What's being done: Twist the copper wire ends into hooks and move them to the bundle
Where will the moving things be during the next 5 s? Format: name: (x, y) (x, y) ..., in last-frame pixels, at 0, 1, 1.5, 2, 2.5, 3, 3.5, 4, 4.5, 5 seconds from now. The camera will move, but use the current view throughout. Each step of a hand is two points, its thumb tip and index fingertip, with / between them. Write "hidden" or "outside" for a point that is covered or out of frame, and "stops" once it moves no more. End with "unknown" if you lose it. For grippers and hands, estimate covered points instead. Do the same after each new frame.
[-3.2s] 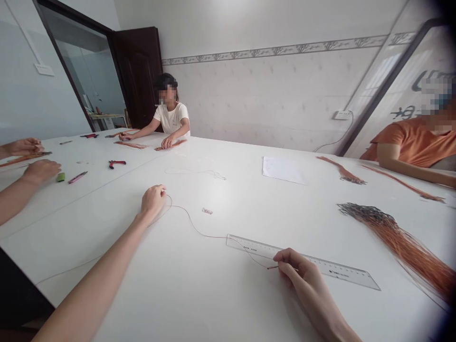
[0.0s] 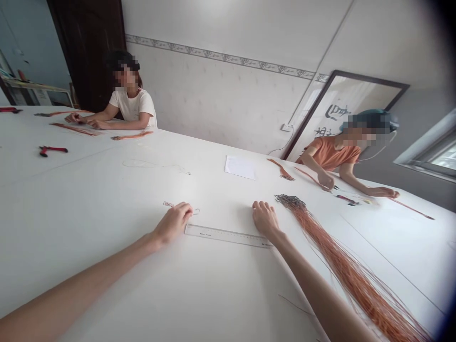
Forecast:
metal hook with copper wire: (194, 213) (195, 221) (194, 224) (195, 224) (198, 220) (198, 217) (198, 218) (199, 220) stops
left hand: (189, 211)/(189, 217) (189, 219)/(192, 224) (188, 222)/(189, 227) (187, 222)/(189, 227) (190, 219)/(192, 223) (192, 217)/(192, 221) (191, 218)/(193, 222) (192, 221)/(195, 224) stops
right hand: (256, 211)/(250, 210) (203, 217)/(204, 225) (202, 219)/(204, 227) (202, 218)/(205, 226) (206, 211)/(204, 215) (203, 220)/(202, 222) (204, 219)/(202, 223) (205, 222)/(204, 227) stops

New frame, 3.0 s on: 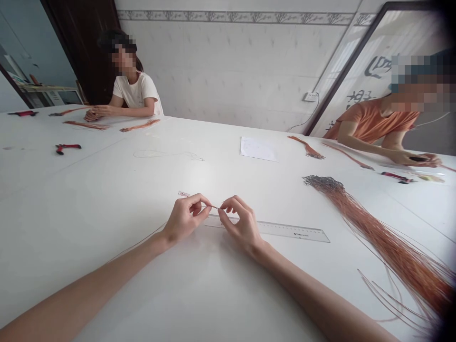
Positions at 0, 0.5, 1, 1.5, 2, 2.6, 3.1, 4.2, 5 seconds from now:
right hand: (223, 210)/(222, 212) (224, 209)/(222, 214) (226, 213)/(226, 219) (225, 214)/(226, 221) stops

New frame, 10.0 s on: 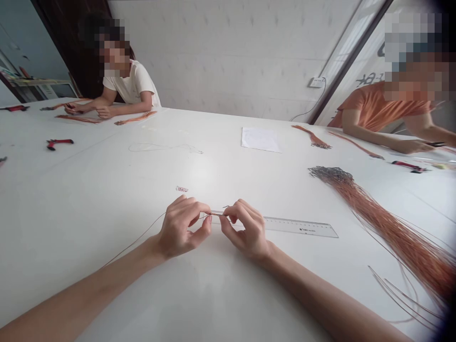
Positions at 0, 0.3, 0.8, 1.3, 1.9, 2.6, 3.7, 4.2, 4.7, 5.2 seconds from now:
metal hook with copper wire: (216, 215) (216, 215) (216, 214) (216, 214) (215, 215) (215, 215) (211, 205) stops
left hand: (207, 214)/(210, 219) (208, 214)/(209, 221) (207, 213)/(209, 220) (208, 213)/(208, 220) (207, 214)/(207, 222) (208, 213)/(207, 221) (203, 205)/(204, 208) (204, 204)/(207, 208) (202, 209)/(208, 216) (202, 205)/(205, 211)
right hand: (224, 214)/(226, 224) (224, 215)/(226, 225) (224, 214)/(226, 225) (223, 215)/(226, 225) (223, 215)/(225, 224) (223, 214)/(226, 225) (219, 207)/(217, 213) (221, 206)/(215, 207) (224, 211)/(217, 216) (223, 210)/(217, 211)

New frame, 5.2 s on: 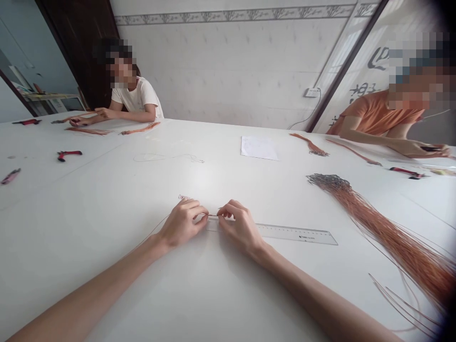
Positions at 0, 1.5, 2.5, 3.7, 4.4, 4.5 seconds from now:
right hand: (225, 217)/(218, 219) (224, 219)/(225, 227) stops

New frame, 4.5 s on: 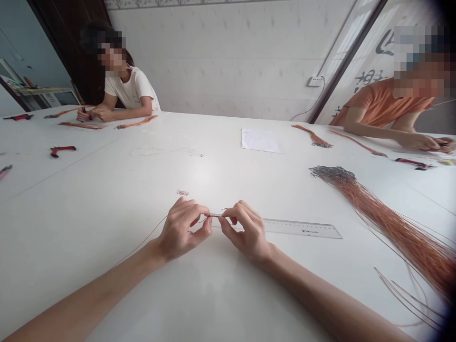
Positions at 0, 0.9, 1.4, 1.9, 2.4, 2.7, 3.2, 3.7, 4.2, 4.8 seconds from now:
metal hook with copper wire: (215, 216) (216, 216) (216, 216) (216, 216) (222, 207) (225, 204) (228, 204) (237, 197) outside (349, 169)
metal hook with copper wire: hidden hidden hidden (77, 171) (77, 171) (77, 171) (83, 172) (108, 164) (155, 165) (191, 178)
left hand: (206, 214)/(208, 222) (207, 214)/(207, 223) (207, 214)/(209, 223) (209, 214)/(208, 222) (196, 195)/(197, 201) (118, 170)/(120, 169) (86, 176)/(80, 177) (111, 170)/(108, 171) (157, 172)/(155, 171) (185, 183)/(184, 185)
right hand: (223, 215)/(224, 223) (222, 215)/(225, 225) (223, 214)/(225, 224) (222, 215)/(225, 224) (232, 208)/(228, 213) (234, 204)/(229, 207) (234, 198)/(232, 203) (246, 194)/(246, 192) outside (354, 164)/(351, 162)

